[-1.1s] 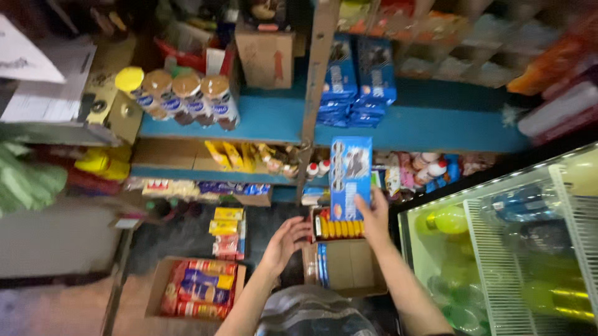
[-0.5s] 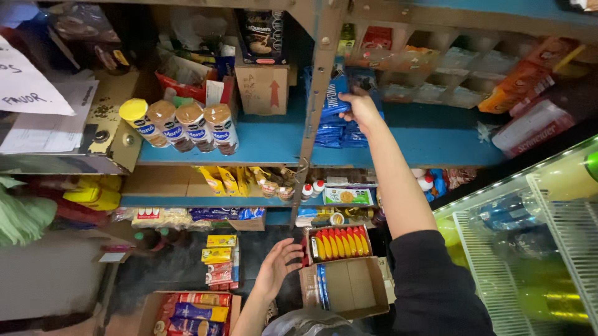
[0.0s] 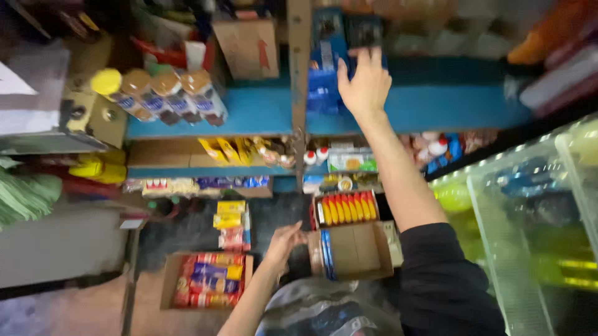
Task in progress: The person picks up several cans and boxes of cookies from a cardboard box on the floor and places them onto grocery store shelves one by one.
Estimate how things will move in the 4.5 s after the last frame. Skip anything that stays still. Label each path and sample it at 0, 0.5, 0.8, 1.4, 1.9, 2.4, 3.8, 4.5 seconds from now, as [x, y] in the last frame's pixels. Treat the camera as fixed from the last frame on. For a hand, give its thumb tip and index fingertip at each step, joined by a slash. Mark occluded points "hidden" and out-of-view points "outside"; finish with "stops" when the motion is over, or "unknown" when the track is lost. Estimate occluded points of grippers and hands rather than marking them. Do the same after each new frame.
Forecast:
blue Sinfonia cookie pack: [329, 255] [329, 255] [329, 255] [329, 255] [322, 247] [349, 243] [367, 207] [397, 73]
blue Sinfonia cookie pack: [324, 255] [324, 255] [324, 255] [324, 255] [318, 248] [341, 243] [321, 203] [308, 204]
left hand: [298, 222]/[300, 231] [334, 244]/[330, 253] [341, 259]/[327, 245] [324, 248]/[318, 235] [323, 256]/[315, 249] [344, 251]/[332, 244] [310, 196]/[317, 194] [291, 194]/[302, 187]
right hand: [343, 64]/[354, 60] [382, 226]/[383, 221] [406, 269]/[404, 265] [412, 280]/[411, 275] [409, 279]/[408, 274] [391, 264]/[390, 259] [376, 208]/[370, 208] [410, 85]/[409, 77]

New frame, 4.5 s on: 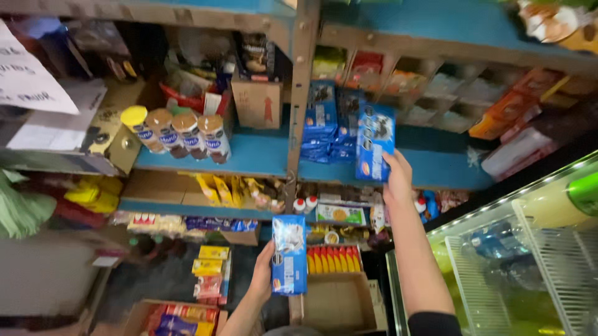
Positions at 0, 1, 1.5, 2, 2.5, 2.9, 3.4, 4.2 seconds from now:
blue Sinfonia cookie pack: [375, 142] [352, 111] [352, 111] [352, 111] hidden hidden hidden hidden
blue Sinfonia cookie pack: [289, 254] [286, 264] [292, 257] [312, 231] [344, 104] [350, 101] [349, 102] hidden
left hand: [273, 243]/[285, 237] [271, 252]/[281, 252] [277, 248]/[285, 250] [281, 246]/[291, 242] [266, 254]/[277, 250] [255, 255]/[266, 254] [258, 263]/[268, 263] [283, 279]/[288, 280]
right hand: [385, 153]/[385, 146] [368, 114]/[373, 115] [320, 238]/[310, 246] [321, 243]/[326, 235] [363, 105]/[365, 115] [343, 98]/[344, 107] [337, 100]/[343, 107] [351, 212]/[352, 208]

